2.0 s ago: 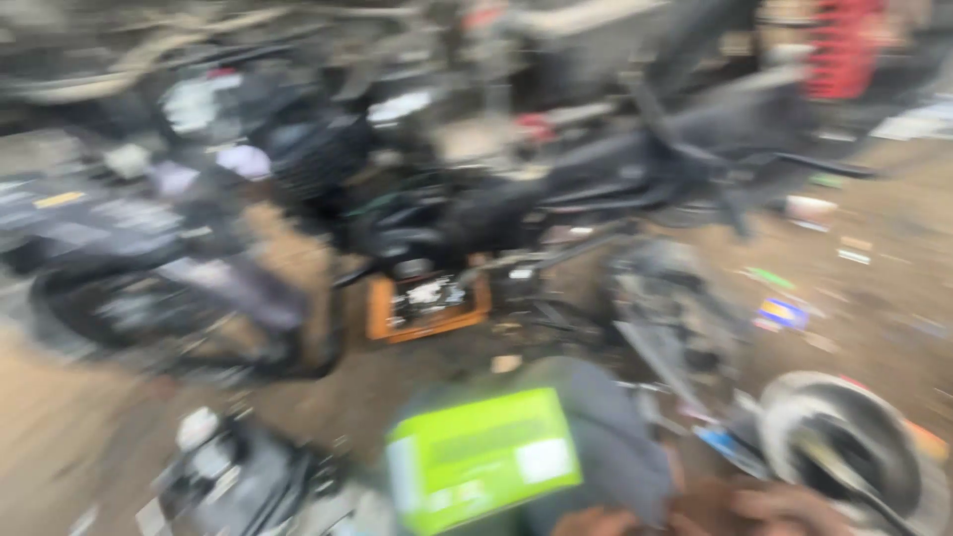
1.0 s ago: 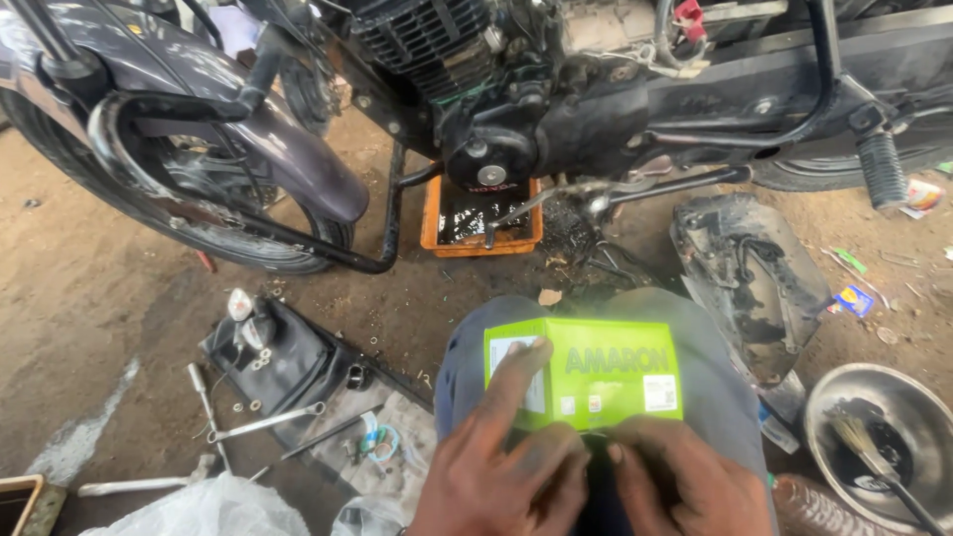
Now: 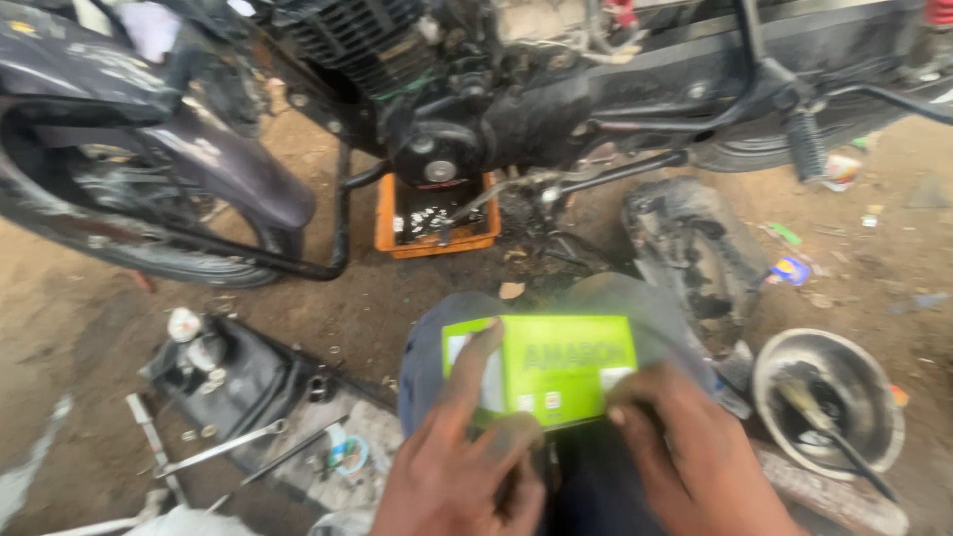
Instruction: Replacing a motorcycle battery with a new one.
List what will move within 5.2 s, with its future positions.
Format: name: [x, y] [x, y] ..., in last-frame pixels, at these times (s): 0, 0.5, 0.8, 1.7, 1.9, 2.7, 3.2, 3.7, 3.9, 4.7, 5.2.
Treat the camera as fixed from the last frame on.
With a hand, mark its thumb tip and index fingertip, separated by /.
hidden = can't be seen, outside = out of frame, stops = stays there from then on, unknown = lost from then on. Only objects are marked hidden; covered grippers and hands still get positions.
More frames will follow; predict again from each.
thin bent metal pick: hidden hidden hidden hidden [567, 426] [557, 426] [561, 427] [566, 427] [577, 422] [564, 427] [629, 416]
right hand: [616, 412]/[622, 395] [607, 376]/[602, 357] [605, 376]/[597, 362] [603, 418]/[595, 409] [594, 438]/[586, 423] [574, 443]/[581, 436] [558, 447]/[560, 431] [589, 442]/[603, 433] [603, 432]/[618, 428] [588, 452]/[591, 430] [644, 442]/[658, 436]

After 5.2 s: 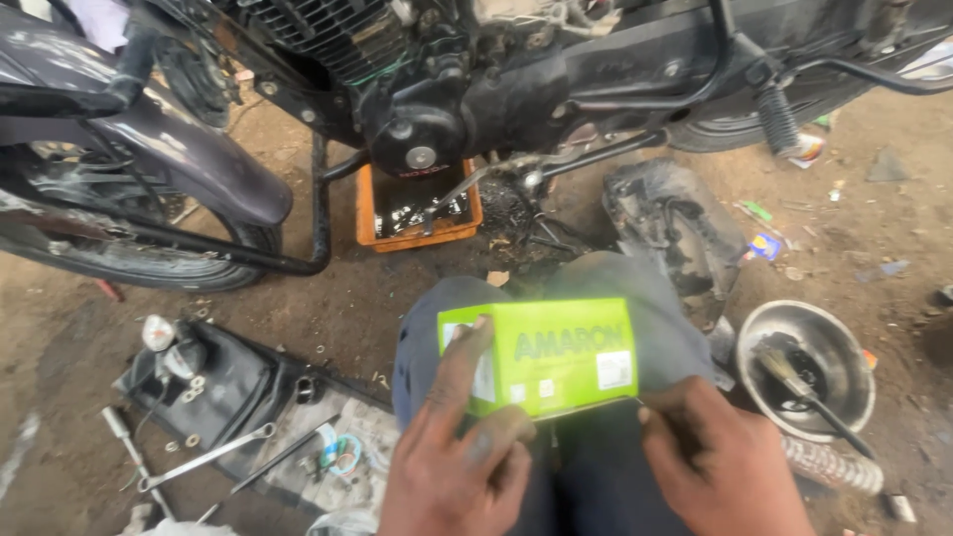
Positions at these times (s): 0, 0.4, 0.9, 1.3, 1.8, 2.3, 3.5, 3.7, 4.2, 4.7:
lime green Amaron cardboard box: [539, 357] [536, 359] [532, 359] [533, 365] [543, 366] [565, 356] [542, 351] [528, 348] [538, 318] [598, 341]
thin bent metal pick: [628, 399] [570, 425] [555, 428] [588, 446] [624, 466] hidden hidden hidden hidden hidden
left hand: [513, 437]/[515, 426] [522, 438]/[522, 424] [521, 439]/[517, 428] [523, 440]/[516, 432] [514, 444]/[466, 352] [605, 414]/[510, 285] [545, 421]/[469, 274] [506, 402]/[483, 269] [532, 404]/[482, 289] [574, 404]/[530, 345]
right hand: [645, 423]/[659, 416] [588, 442]/[595, 430] [573, 448]/[577, 439] [568, 454]/[576, 445] [642, 486]/[645, 473] [641, 392]/[644, 315] [614, 398]/[546, 277] [616, 390]/[533, 271] [613, 358]/[522, 272] [645, 372]/[573, 282]

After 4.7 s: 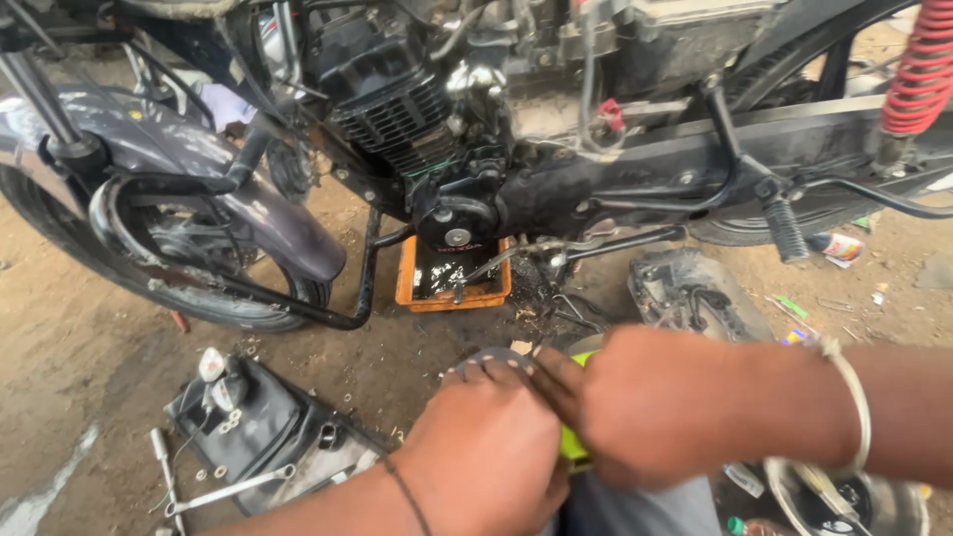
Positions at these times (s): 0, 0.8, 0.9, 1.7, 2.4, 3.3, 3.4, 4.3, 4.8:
lime green Amaron cardboard box: [570, 420] [560, 424] [539, 432] [555, 458] [561, 439] [558, 441] [560, 442] [565, 462] [575, 457]
thin bent metal pick: hidden hidden hidden hidden hidden hidden [664, 535] [643, 526] outside
left hand: [545, 473]/[515, 417] [560, 481]/[550, 383] [525, 504]/[485, 406] [506, 519]/[469, 481] [547, 504]/[553, 414] [562, 503]/[609, 423] [551, 506]/[606, 432] [544, 521]/[590, 408] [566, 504]/[604, 425]
right hand: [606, 451]/[554, 366] [646, 511]/[634, 451] [647, 520]/[629, 458] [620, 518]/[639, 498] [628, 491]/[635, 473] unknown

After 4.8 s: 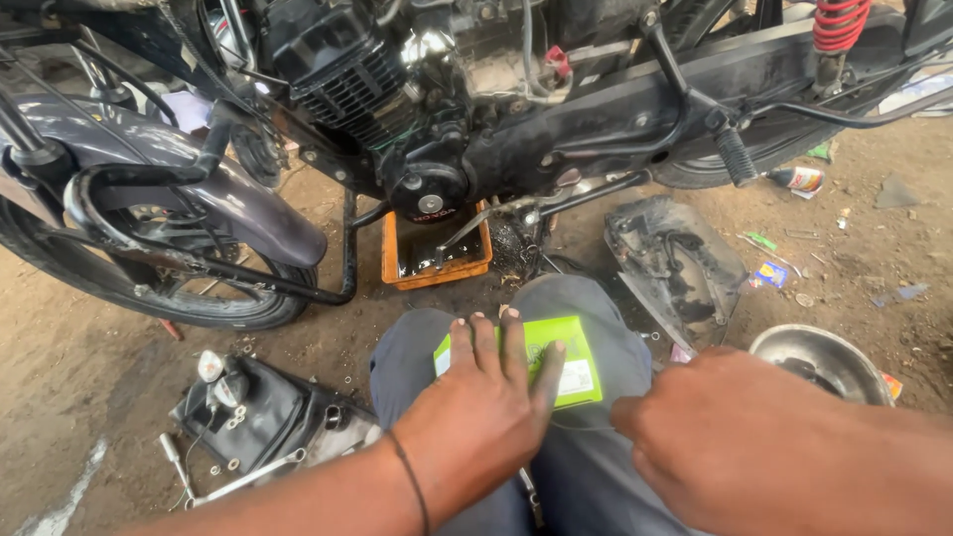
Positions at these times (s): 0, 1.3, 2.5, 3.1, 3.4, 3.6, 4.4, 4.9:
thin bent metal pick: [587, 427] [578, 404] hidden [574, 425] [576, 421] [577, 418] [582, 405] [576, 412]
left hand: [519, 407]/[548, 334] [508, 424]/[522, 338] [520, 428]/[524, 340] [515, 425]/[526, 335] [515, 412]/[539, 323] [513, 409]/[543, 328] [507, 411]/[534, 320] [511, 424]/[540, 317]
right hand: [651, 454]/[664, 441] [619, 431]/[644, 441] [638, 430]/[626, 418] [595, 439]/[589, 429] [567, 452]/[571, 456] [576, 433]/[576, 422] [566, 451]/[570, 454] [560, 456]/[566, 460]

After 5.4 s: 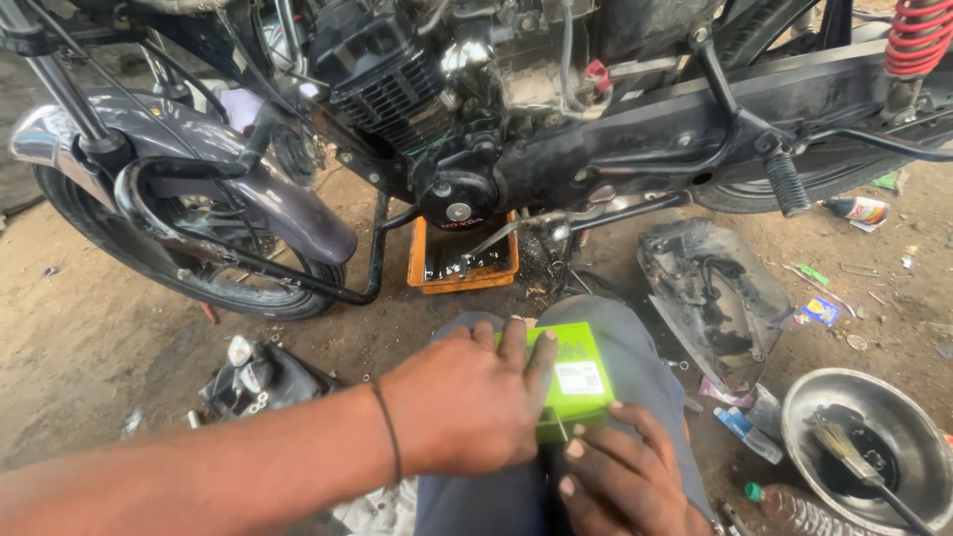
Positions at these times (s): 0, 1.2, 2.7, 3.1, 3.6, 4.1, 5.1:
lime green Amaron cardboard box: [548, 378] [523, 408] [483, 389] [495, 406] [524, 426] [521, 460] [279, 399]
green motorcycle battery: hidden [533, 419] [476, 407] [481, 409] [515, 434] [561, 410] [662, 358]
left hand: [522, 434]/[535, 334] [494, 306]/[491, 317] [493, 480]/[431, 334] [508, 464]/[443, 360] [513, 484]/[455, 338] [603, 445]/[602, 379] [228, 505]/[226, 468]
right hand: [562, 477]/[567, 480] [617, 410]/[634, 347] [540, 392]/[524, 313] [542, 396]/[522, 338] [588, 401]/[583, 337] [633, 394]/[588, 360] [788, 305]/[704, 275]

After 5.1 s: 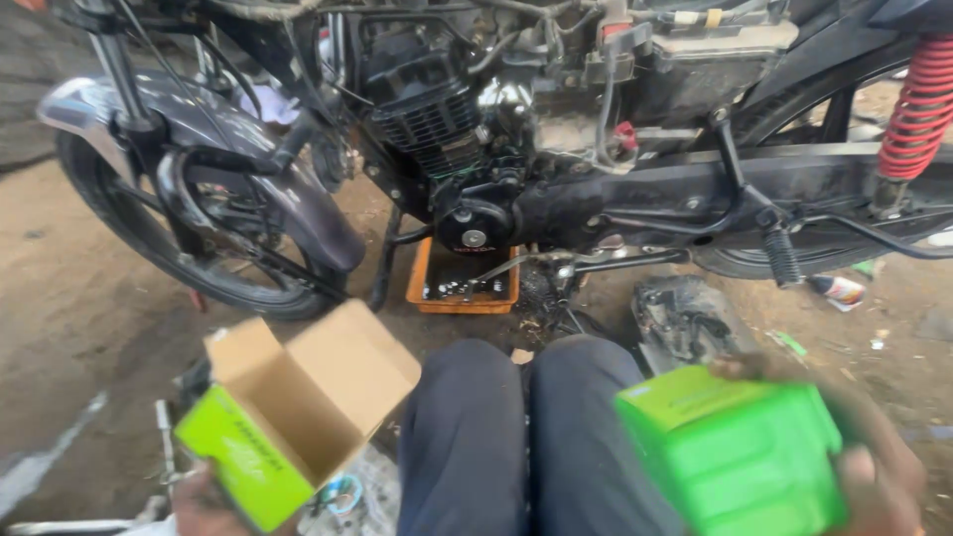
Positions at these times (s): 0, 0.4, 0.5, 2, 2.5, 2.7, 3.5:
lime green Amaron cardboard box: [283, 417] [329, 435] [333, 436] [418, 433] [398, 444] [396, 442] [408, 460]
green motorcycle battery: [733, 454] [612, 469] [610, 473] [539, 488] stops
white printed card: hidden hidden hidden [617, 408] [597, 396] [571, 407] [440, 417]
left hand: [217, 526]/[217, 484] [268, 466]/[298, 439] [271, 461]/[307, 435] outside/[342, 485] [288, 475]/[327, 421] [274, 482]/[304, 403] [311, 473]/[335, 402]
right hand: [852, 419]/[756, 369] [624, 489]/[626, 467] [640, 497]/[638, 492] [665, 437]/[666, 426] [650, 397]/[661, 400] [633, 391]/[643, 389] [450, 389]/[459, 369]

